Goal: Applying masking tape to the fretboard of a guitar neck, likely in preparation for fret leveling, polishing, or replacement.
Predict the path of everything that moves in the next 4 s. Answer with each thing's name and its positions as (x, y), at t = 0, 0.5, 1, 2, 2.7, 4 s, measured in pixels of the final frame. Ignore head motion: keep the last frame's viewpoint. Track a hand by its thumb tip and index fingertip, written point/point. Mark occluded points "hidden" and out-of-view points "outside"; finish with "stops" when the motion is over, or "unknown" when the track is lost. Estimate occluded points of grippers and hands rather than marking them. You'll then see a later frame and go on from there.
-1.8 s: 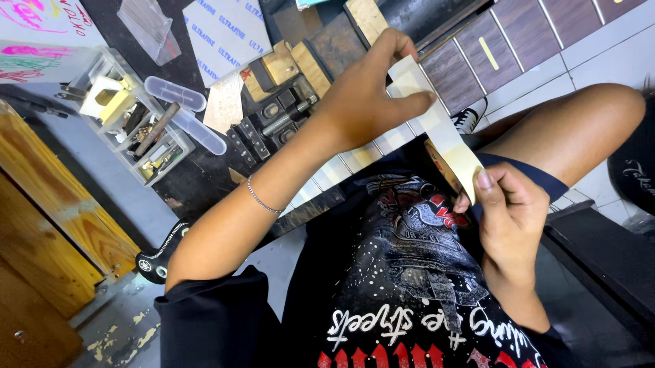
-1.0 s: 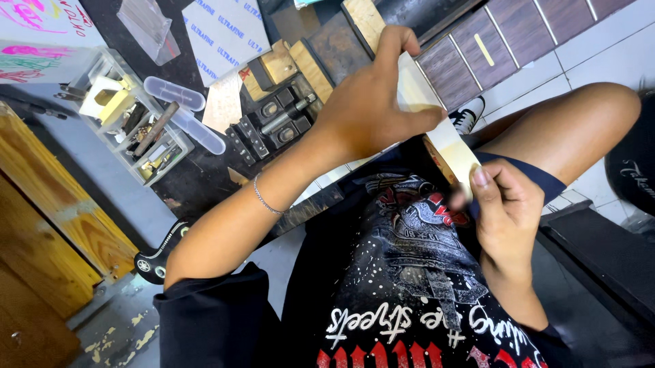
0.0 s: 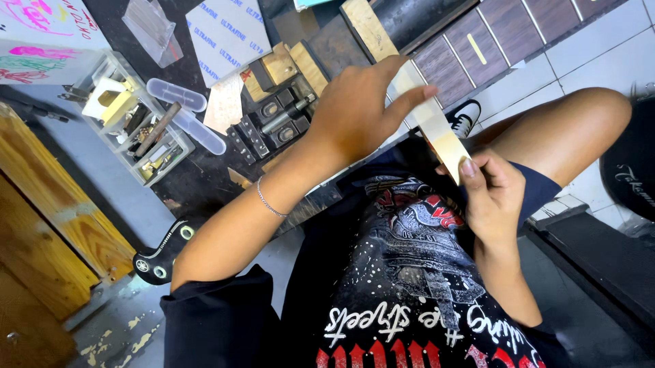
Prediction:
roll of masking tape: (448, 157) (435, 178) (453, 179) (455, 184) (463, 199) (529, 195)
thin metal cutter blade: (518, 65) (571, 113) (613, 150) (432, 173) (523, 112) (520, 79)
left hand: (441, 106)/(405, 89) (408, 177)/(429, 150) (432, 180)/(448, 166) (436, 188)/(452, 168) (438, 185)/(455, 168) (431, 137)/(387, 79)
right hand: (466, 161)/(456, 177) (498, 70)/(532, 54) (643, 174)/(649, 152) (473, 167)/(461, 173) (592, 132)/(556, 118) (535, 230)/(531, 223)

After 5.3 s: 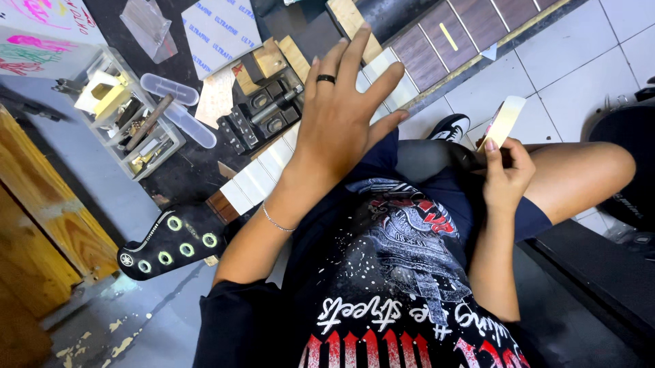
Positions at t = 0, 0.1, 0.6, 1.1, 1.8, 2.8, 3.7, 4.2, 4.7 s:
roll of masking tape: (500, 126) (501, 129) (489, 129) (473, 110) (473, 123) hidden hidden hidden hidden
left hand: (406, 112)/(395, 73) (401, 117)/(404, 93) (422, 105)/(379, 51) (404, 205)/(412, 187) (349, 186)/(362, 174) (338, 214)/(355, 198) (337, 189)/(340, 180) (336, 203)/(340, 193) (335, 211)/(337, 200)
right hand: (491, 143)/(488, 146) (493, 144)/(492, 146) (480, 144)/(480, 146) (454, 132)/(445, 125) (446, 128)/(447, 137) (468, 144)/(474, 131) (496, 77)/(505, 74) (495, 93)/(503, 96) (516, 80)/(511, 77)

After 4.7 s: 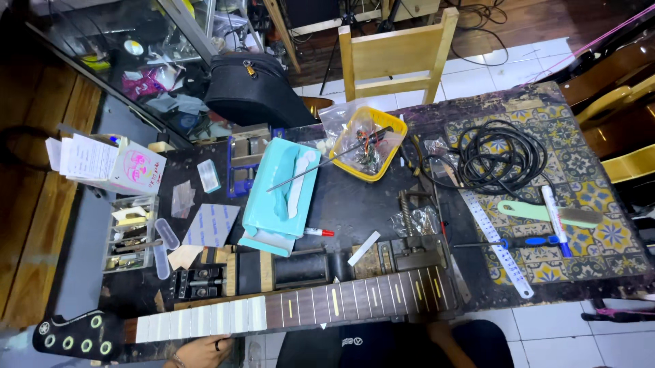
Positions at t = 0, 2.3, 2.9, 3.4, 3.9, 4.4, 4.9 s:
roll of masking tape: hidden hidden hidden (339, 343) (266, 355) (283, 363) (273, 362)
left hand: (229, 357)/(237, 348) (290, 336)/(287, 331) (277, 355)/(279, 346) (259, 283)/(260, 290) (260, 346)/(267, 334) (278, 295)/(270, 293) (283, 276)/(274, 278)
right hand: (413, 323)/(414, 318) (592, 248)/(589, 257) unknown

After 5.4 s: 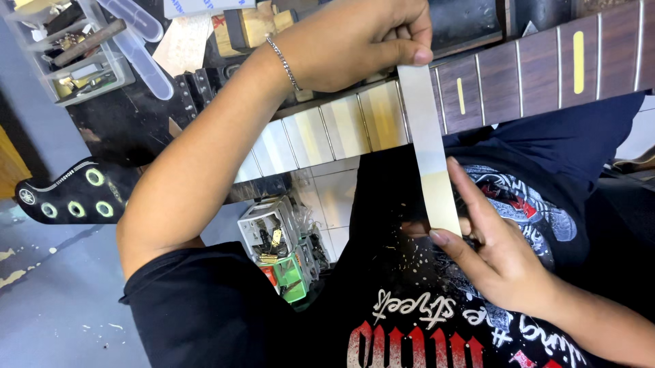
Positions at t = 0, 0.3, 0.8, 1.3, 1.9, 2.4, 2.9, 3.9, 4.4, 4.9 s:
left hand: (427, 53)/(418, 60) (429, 60)/(414, 63) (428, 63)/(415, 66) (417, 84)/(410, 64) (417, 72)/(392, 73) (419, 64)/(393, 73) (424, 59)/(402, 67) (436, 57)/(427, 70) stops
right hand: (439, 237)/(458, 158) (436, 241)/(452, 162) (434, 242)/(449, 164) (433, 239)/(447, 157) (433, 239)/(450, 162) (438, 236)/(454, 160) (439, 237)/(456, 162) (442, 237)/(446, 169) (443, 239)/(443, 173) (447, 236)/(444, 175)

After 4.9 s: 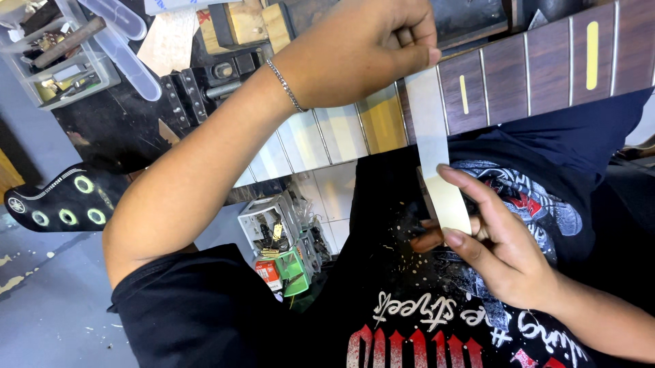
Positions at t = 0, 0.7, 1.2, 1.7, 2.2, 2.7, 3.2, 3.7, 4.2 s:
left hand: (439, 52)/(423, 65) (436, 50)/(425, 64) (434, 48)/(408, 63) (436, 48)/(396, 69) (426, 56)/(432, 76) (429, 83)/(381, 78) (434, 86)/(401, 94) (433, 113)/(442, 65) (431, 101)/(448, 54)

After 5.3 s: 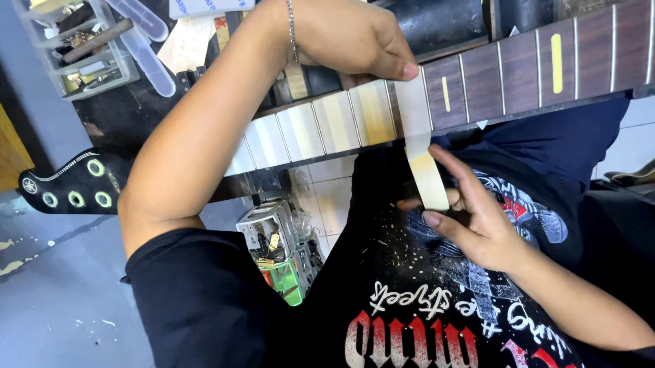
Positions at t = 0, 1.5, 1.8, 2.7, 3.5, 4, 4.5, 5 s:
roll of masking tape: (427, 184) (421, 171) (421, 171) (415, 188) (413, 198) (432, 202) (447, 211) (483, 206)
thin metal cutter blade: (482, 125) (491, 114) (496, 116) (432, 154) (450, 137) (519, 114) stops
left hand: (417, 67)/(394, 92) (407, 57)/(373, 85) (406, 64)/(400, 91) (405, 172)/(418, 171) (412, 180)/(419, 181) (421, 204)/(443, 195) (437, 212)/(460, 209) (422, 130)/(393, 64)
right hand: (427, 218)/(432, 150) (478, 121)/(493, 110) (490, 121)/(513, 123) (520, 126)/(445, 139) (539, 157)/(464, 134) (520, 124)/(519, 98) (560, 161)/(555, 142) (476, 247)/(470, 236)

